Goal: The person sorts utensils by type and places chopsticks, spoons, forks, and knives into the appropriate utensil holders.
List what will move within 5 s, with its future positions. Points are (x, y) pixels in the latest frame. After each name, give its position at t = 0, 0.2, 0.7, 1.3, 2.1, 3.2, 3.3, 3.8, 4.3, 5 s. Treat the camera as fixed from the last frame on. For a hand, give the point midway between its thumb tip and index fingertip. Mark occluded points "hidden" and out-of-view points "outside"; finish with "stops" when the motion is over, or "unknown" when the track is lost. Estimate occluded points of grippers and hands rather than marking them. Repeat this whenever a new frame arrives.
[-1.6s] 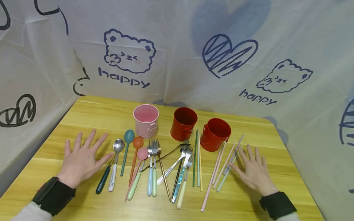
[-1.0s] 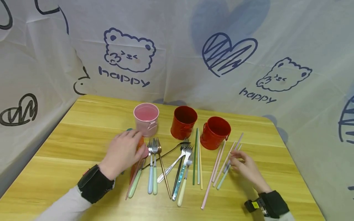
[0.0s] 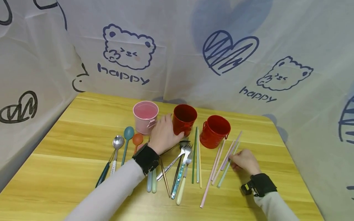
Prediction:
light blue chopstick: (228, 165) (229, 166) (228, 164) (230, 164) (241, 153) (221, 93) (216, 91) (181, 104) stops
left hand: (177, 125) (180, 117) (185, 113) (184, 116) (183, 118) stops
right hand: (226, 158) (226, 157) (225, 155) (226, 155) (237, 143) (217, 93) (211, 92) (189, 102) (203, 111) (230, 128)

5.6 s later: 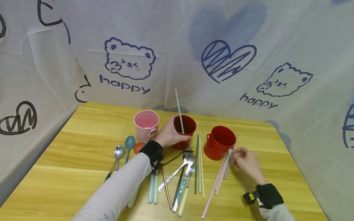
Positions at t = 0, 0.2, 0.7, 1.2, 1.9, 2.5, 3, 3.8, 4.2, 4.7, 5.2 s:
lavender chopstick: (230, 159) (230, 159) (230, 159) (231, 156) (235, 157) (242, 150) (238, 129) (204, 110) (194, 113) (184, 111) (184, 111)
red metal bucket: (220, 142) (220, 142) (213, 134) stops
right hand: (229, 151) (221, 155) (219, 149) (229, 159) (230, 158) (235, 148) (230, 133) (202, 107) (191, 110) (193, 120) (199, 142)

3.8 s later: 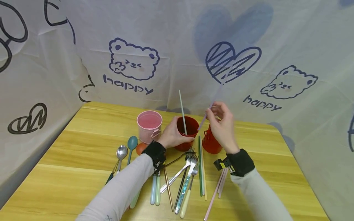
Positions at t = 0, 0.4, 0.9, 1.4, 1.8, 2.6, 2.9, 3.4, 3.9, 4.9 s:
lavender chopstick: (208, 112) (197, 115) (187, 112) stops
pale pink chopstick: (223, 184) (223, 184) (223, 184) (223, 184) (223, 184) (227, 170) (227, 170) (229, 170) (232, 169) (232, 173)
pale pink chopstick: (221, 181) (221, 181) (221, 181) (221, 181) (221, 181) (221, 181) (221, 181) (228, 170) (232, 170) (234, 171)
right hand: (205, 109) (194, 111) (197, 121) (202, 143) (213, 154) (223, 161) (222, 162) (223, 161) (227, 159) (224, 164)

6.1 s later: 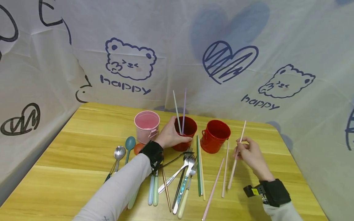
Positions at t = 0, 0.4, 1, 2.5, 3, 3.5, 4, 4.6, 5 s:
pale pink chopstick: (237, 154) (231, 136) (214, 104) (185, 113) stops
right hand: (232, 140) (226, 127) (209, 100) (200, 142) (217, 160) (229, 165) (225, 164) (224, 160) (221, 162)

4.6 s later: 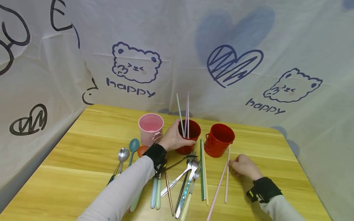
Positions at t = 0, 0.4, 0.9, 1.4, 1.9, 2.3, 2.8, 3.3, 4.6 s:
pale pink chopstick: (228, 174) (230, 174) (234, 178) (237, 168) (243, 148) (234, 132) (220, 110) (207, 103) (186, 117)
right hand: (228, 164) (225, 166) (227, 167) (232, 155) (238, 136) (229, 123) (216, 105) (204, 100) (202, 152)

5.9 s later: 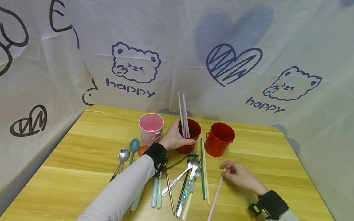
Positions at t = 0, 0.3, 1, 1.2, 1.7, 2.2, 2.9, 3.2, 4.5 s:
pink chopstick: (217, 193) (217, 192) (217, 189) (216, 188) (219, 189) (232, 190) (233, 188) (232, 181) (218, 111)
right hand: (217, 167) (217, 168) (216, 169) (215, 170) (216, 171) (222, 173) (221, 170) (221, 161) (218, 102)

